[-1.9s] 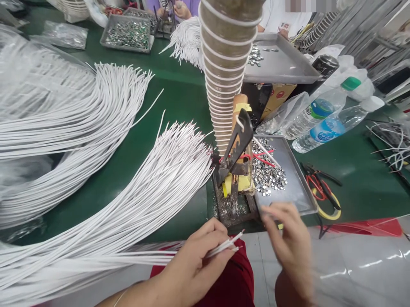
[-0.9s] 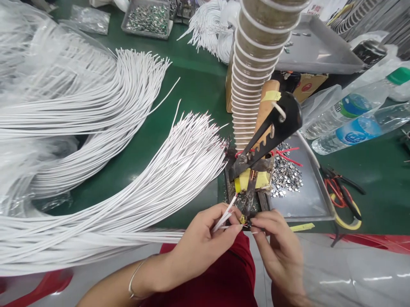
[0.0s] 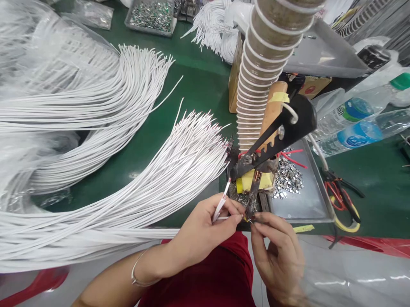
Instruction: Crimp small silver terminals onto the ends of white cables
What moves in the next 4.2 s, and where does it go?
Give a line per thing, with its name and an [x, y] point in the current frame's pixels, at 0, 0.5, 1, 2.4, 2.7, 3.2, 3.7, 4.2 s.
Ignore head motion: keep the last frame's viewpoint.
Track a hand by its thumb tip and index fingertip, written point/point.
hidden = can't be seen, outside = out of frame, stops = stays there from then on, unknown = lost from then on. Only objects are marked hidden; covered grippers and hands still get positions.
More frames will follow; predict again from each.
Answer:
small bunch of white cables: [218, 211] [222, 219] [230, 235] [223, 226] [225, 224] [223, 214] [224, 212] [227, 222]
small silver terminal: hidden hidden hidden [274, 206] [248, 223] [249, 220] [249, 220] [250, 228]
left hand: [242, 217]/[236, 220] [241, 224]/[237, 230] [240, 241]/[238, 248] [237, 226]/[234, 236] [242, 224]/[240, 234] [241, 221]/[237, 226] [243, 220]/[240, 223] [240, 230]/[240, 236]
right hand: [256, 227]/[256, 228] [257, 232]/[258, 234] [243, 241]/[239, 239] [278, 211]/[277, 208] [253, 229]/[250, 226] [257, 230]/[256, 228] [254, 228]/[254, 226] [258, 232]/[262, 225]

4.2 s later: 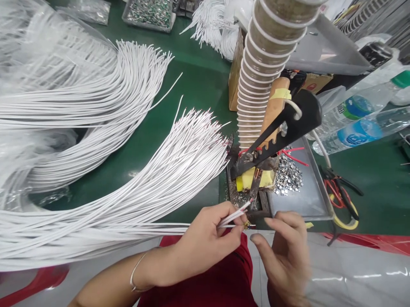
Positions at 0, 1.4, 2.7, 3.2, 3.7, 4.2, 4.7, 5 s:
small bunch of white cables: [227, 220] [225, 228] [221, 212] [224, 221] [232, 240] [232, 239] [224, 228] [224, 223]
small silver terminal: hidden [281, 188] [250, 217] [254, 228] hidden hidden hidden hidden
small silver terminal: hidden hidden hidden hidden hidden hidden [278, 198] [249, 225]
left hand: [241, 227]/[240, 234] [241, 228]/[239, 236] [242, 215]/[237, 220] [244, 229]/[239, 234] [242, 241]/[247, 250] [244, 240]/[248, 251] [240, 226]/[236, 235] [242, 224]/[237, 233]
right hand: [258, 230]/[262, 223] [282, 195]/[278, 189] [253, 224]/[254, 223] [258, 234]/[259, 231] [252, 238]/[251, 243] [279, 202]/[276, 196] [277, 203]/[276, 199] [256, 230]/[253, 228]

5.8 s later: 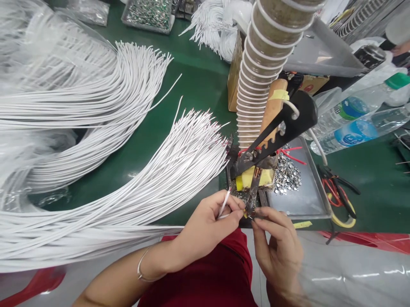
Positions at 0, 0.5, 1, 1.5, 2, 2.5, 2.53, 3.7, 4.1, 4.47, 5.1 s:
small bunch of white cables: [222, 210] [223, 214] [223, 211] [235, 238] [233, 242] [226, 227] [226, 227] [227, 211] [227, 213] [227, 219] hidden
small silver terminal: hidden hidden hidden hidden hidden [282, 188] [280, 190] [251, 217] [250, 217] [251, 221] hidden
left hand: [243, 211]/[238, 216] [242, 218]/[238, 223] [245, 216]/[237, 219] [246, 240]/[243, 250] [248, 242]/[254, 255] [245, 229]/[245, 238] [245, 229]/[244, 237] [243, 217]/[237, 217] [242, 219]/[238, 220] [240, 222]/[240, 227] [222, 203]/[228, 200]
right hand: [256, 223]/[255, 223] [260, 227]/[258, 229] [262, 226]/[263, 229] [254, 231]/[250, 228] [259, 238]/[253, 238] [282, 193]/[279, 190] [281, 196]/[278, 192] [258, 225]/[256, 224] [254, 222]/[254, 221] [256, 229]/[257, 228] [277, 229]/[281, 227]

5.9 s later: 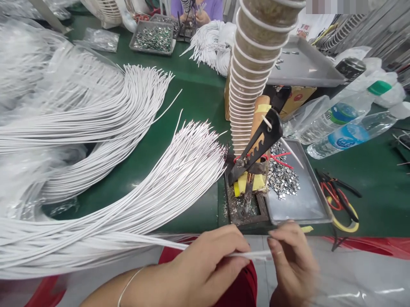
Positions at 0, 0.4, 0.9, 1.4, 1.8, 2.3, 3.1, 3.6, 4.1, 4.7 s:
small bunch of white cables: [234, 254] [232, 245] [229, 244] [222, 228] [223, 225] [222, 217] [223, 223] [236, 239] [236, 244] [225, 233]
small silver terminal: hidden hidden hidden [283, 199] [248, 228] [248, 222] [247, 226] hidden hidden hidden
left hand: [241, 259]/[244, 268] [241, 244]/[247, 255] [239, 245]/[243, 253] [235, 228]/[233, 235] [240, 226]/[235, 234] [241, 220]/[236, 226] [239, 225]/[234, 233] [239, 245]/[246, 253] [243, 243]/[248, 260] [239, 232]/[240, 240]
right hand: [270, 239]/[269, 236] [253, 245]/[250, 245] [266, 228]/[261, 228] [285, 201]/[285, 197] [254, 232]/[250, 229] [255, 231]/[254, 230] [256, 235]/[256, 236] [252, 241]/[249, 239] [253, 244]/[246, 243] [276, 198]/[275, 197]

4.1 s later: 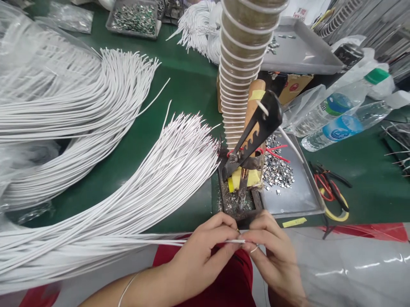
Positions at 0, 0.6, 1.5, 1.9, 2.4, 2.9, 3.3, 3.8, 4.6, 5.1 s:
small bunch of white cables: [231, 241] [219, 231] [214, 217] [214, 212] [215, 220] [231, 242] [230, 245] [219, 237] [216, 221] [215, 223]
small silver terminal: hidden [268, 189] [243, 220] [243, 217] [241, 223] hidden hidden hidden hidden hidden
small silver terminal: hidden hidden hidden hidden hidden hidden hidden [276, 195] [243, 218] [241, 219]
left hand: [238, 241]/[243, 257] [234, 230]/[234, 237] [235, 219]/[230, 225] [235, 215]/[231, 221] [234, 224]/[229, 230] [239, 246]/[240, 254] [239, 242]/[250, 256] [236, 234]/[236, 239] [237, 219]/[229, 221] [237, 218]/[230, 221]
right hand: [248, 241]/[240, 241] [271, 193]/[270, 192] [251, 229]/[248, 227] [249, 227]/[247, 226] [253, 233]/[256, 233] [248, 237]/[245, 240] [259, 232]/[250, 229] [276, 200]/[276, 195] [251, 228]/[248, 226] [244, 225]/[244, 225]

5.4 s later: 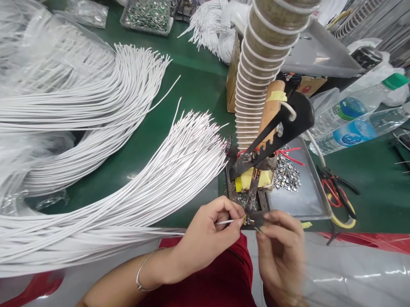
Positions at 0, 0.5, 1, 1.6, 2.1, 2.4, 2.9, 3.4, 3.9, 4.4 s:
small bunch of white cables: hidden hidden [208, 164] [225, 207] [241, 254] [236, 243] [233, 240] [229, 235] [224, 235] [224, 225]
small silver terminal: hidden hidden hidden hidden hidden hidden hidden [293, 176] [283, 199] [249, 225]
left hand: [243, 220]/[237, 223] [233, 222]/[236, 218] [197, 183]/[205, 165] [221, 210]/[235, 194] [241, 252]/[253, 261] [246, 243]/[253, 252] [236, 239]/[241, 251] [239, 233]/[242, 244] [240, 232]/[239, 241] [240, 226]/[238, 233]
right hand: [260, 231]/[261, 232] [278, 229]/[289, 225] [277, 229]/[281, 228] [274, 234]/[271, 232] [263, 256]/[257, 249] [259, 244]/[254, 241] [250, 243]/[249, 247] [295, 181]/[290, 174] [284, 204]/[282, 199] [253, 229]/[251, 226]

